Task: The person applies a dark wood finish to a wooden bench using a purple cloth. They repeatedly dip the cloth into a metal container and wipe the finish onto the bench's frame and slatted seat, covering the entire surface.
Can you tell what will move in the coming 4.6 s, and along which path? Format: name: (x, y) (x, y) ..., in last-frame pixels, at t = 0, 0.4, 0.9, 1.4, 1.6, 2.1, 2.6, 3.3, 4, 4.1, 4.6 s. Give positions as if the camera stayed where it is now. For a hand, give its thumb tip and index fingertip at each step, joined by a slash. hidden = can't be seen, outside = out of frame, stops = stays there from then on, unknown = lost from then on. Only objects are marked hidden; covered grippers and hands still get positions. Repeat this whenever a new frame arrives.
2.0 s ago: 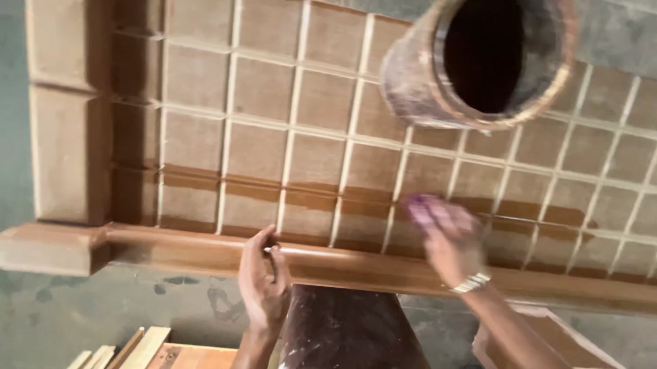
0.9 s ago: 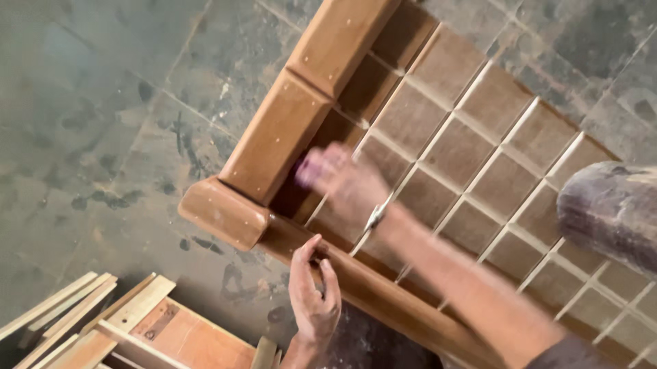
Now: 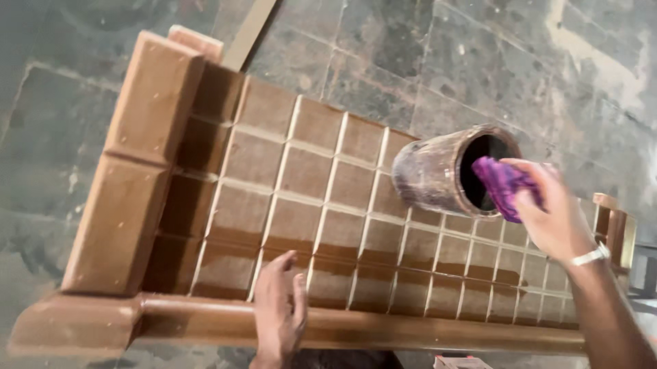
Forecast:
purple cloth: (505, 187) (521, 210) (538, 236) (555, 311) (558, 356) (555, 346) (565, 342) (569, 333) (616, 345) (598, 340) (589, 337)
left hand: (300, 275)/(289, 253) (393, 261)/(392, 235) (403, 288)/(407, 268) (466, 321)/(470, 306) (529, 348)/(535, 332) outside/(548, 364) (565, 366)/(563, 359) (581, 349)/(580, 343) (580, 342)/(577, 335) (582, 341)/(581, 334) (576, 318)/(575, 313)
right hand: (513, 186)/(498, 162) (470, 171)/(451, 160) (563, 222)/(541, 212) (573, 307)/(550, 283) (559, 365)/(551, 339) (556, 359)/(554, 345) (569, 351)/(569, 338) (572, 343)/(572, 328) (604, 347)/(613, 337) (594, 349)/(600, 334) (590, 354)/(594, 340)

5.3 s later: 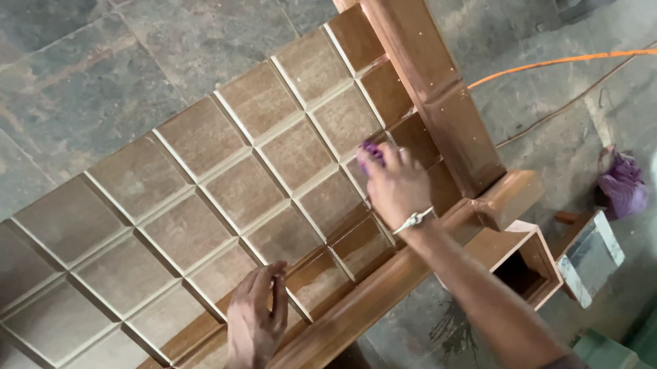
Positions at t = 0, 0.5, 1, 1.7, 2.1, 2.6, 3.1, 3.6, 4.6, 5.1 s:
purple cloth: (371, 156) (397, 140) (384, 151) (351, 212) (325, 250) (336, 216) (275, 243) (317, 214) (399, 159) (365, 170)
left hand: (280, 277)/(281, 267) (279, 280)/(281, 268) (276, 278)/(276, 269) (278, 266)/(267, 243) (202, 279)/(190, 256) (175, 285)/(170, 265) (161, 287)/(154, 268) (138, 299)/(137, 272) (204, 283)/(179, 262) (258, 281)/(236, 258)
right hand: (381, 168)/(375, 142) (394, 156)/(396, 124) (382, 167)/(381, 146) (358, 230)/(349, 214) (324, 264)/(318, 249) (327, 219)/(319, 210) (275, 240)/(271, 238) (193, 288)/(185, 279) (411, 185)/(391, 157) (396, 190)/(369, 172)

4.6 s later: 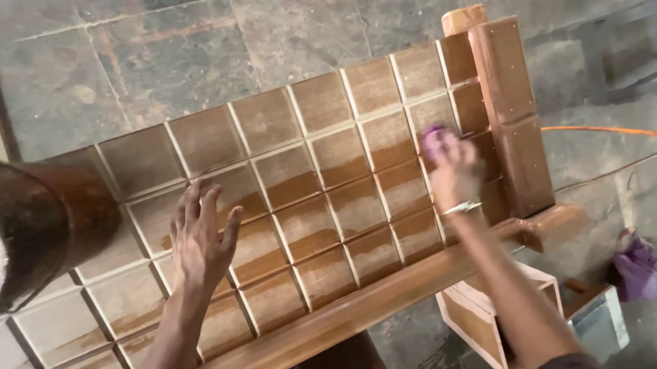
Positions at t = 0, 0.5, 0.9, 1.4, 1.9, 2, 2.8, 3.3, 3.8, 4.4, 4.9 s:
purple cloth: (434, 142) (400, 147) (401, 223) (252, 264) (88, 197) (137, 188) (462, 130) (421, 197) (198, 229) (230, 225) (117, 276)
stained metal container: (53, 231) (53, 231) (53, 231) (53, 231) (76, 209) (103, 197) (390, 88) (453, 69) (366, 82) stops
left hand: (239, 211)/(217, 188) (292, 218)/(275, 193) (268, 265)/(251, 245) (5, 348)/(23, 307) (74, 251)/outside (102, 240)/(20, 198) (355, 104)/(313, 55) (420, 91)/(391, 50) (106, 314)/(94, 295) (87, 330)/(58, 308) (42, 364)/outside
right hand: (440, 169)/(428, 138) (424, 172)/(404, 149) (399, 244)/(393, 220) (257, 265)/(239, 243) (102, 197)/(98, 184) (159, 178)/(161, 170) (481, 107)/(467, 98) (438, 190)/(418, 174) (206, 237)/(179, 219) (232, 232)/(209, 216) (130, 277)/(111, 272)

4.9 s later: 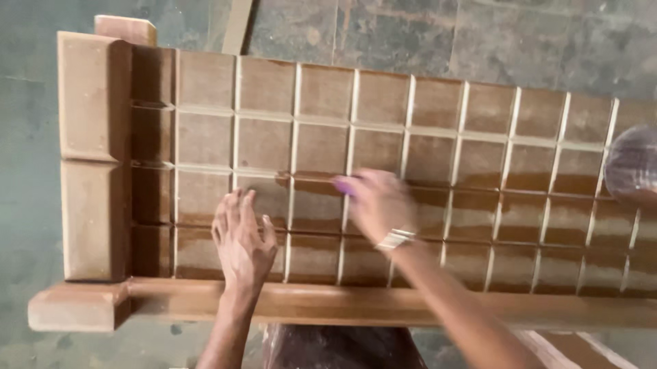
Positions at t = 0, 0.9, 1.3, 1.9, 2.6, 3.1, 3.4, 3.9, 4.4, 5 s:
purple cloth: (346, 187) (266, 176) (161, 166) (188, 161) (174, 164) (354, 167) (186, 147) (511, 187) (409, 160) outside
stained metal container: (633, 166) (633, 166) (633, 166) (633, 166) (633, 166) (633, 166) (633, 166) (633, 166) (633, 166) outside
left hand: (264, 217)/(250, 190) (165, 215)/(162, 196) (149, 221)/(149, 203) (147, 221)/(149, 203) (131, 231)/(132, 209) (183, 222)/(174, 201) (171, 227)/(164, 204) (259, 208)/(258, 190) (391, 172)/(386, 150) outside
right hand: (355, 193)/(344, 181) (263, 183)/(254, 168) (172, 173)/(165, 160) (183, 171)/(172, 154) (198, 198)/(166, 172) (347, 189)/(341, 155) (204, 183)/(183, 153) (495, 206)/(503, 170) (422, 189)/(410, 161) outside

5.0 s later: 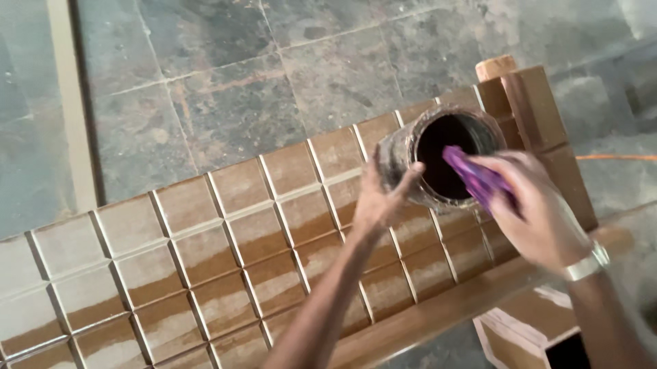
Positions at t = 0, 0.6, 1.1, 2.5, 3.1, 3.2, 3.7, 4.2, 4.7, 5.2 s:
purple cloth: (480, 180) (500, 174) (443, 220) (355, 182) (431, 163) (415, 164) (439, 161) (464, 150) (503, 127) (300, 199)
stained metal container: (439, 157) (440, 152) (361, 204) (269, 266) stops
left hand: (417, 169)/(373, 144) (429, 164)/(389, 129) (333, 231)/(300, 184) (200, 299)/(194, 262) (403, 319)/(410, 264) (399, 321)/(404, 269) (400, 296)/(399, 269) (392, 295)/(393, 270) (390, 300)/(394, 259) (338, 281)/(330, 230)
right hand: (492, 197)/(478, 168) (511, 163)/(482, 151) (461, 207)/(437, 187) (365, 190)/(352, 180) (437, 172)/(431, 158) (424, 180)/(417, 165) (453, 171)/(450, 151) (476, 160)/(475, 139) (493, 139)/(500, 120) (303, 226)/(292, 198)

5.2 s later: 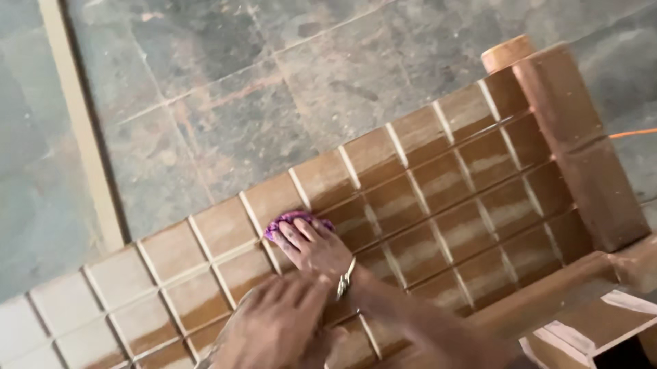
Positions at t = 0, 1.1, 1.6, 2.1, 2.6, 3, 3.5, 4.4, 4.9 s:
purple cloth: (293, 224) (283, 197) (235, 217) (96, 263) (154, 266) (24, 342) (25, 337) outside (138, 273)
left hand: (336, 328)/(323, 271) (186, 335)/(180, 314) (160, 350)/(151, 331) (156, 358)/(144, 344) outside outside outside outside outside
right hand: (298, 253)/(283, 225) (285, 211)/(277, 199) (236, 224)/(233, 209) (108, 268)/(103, 257) (155, 272)/(147, 264) (31, 342)/(20, 334) (29, 338)/(18, 333) outside (163, 284)/(127, 273)

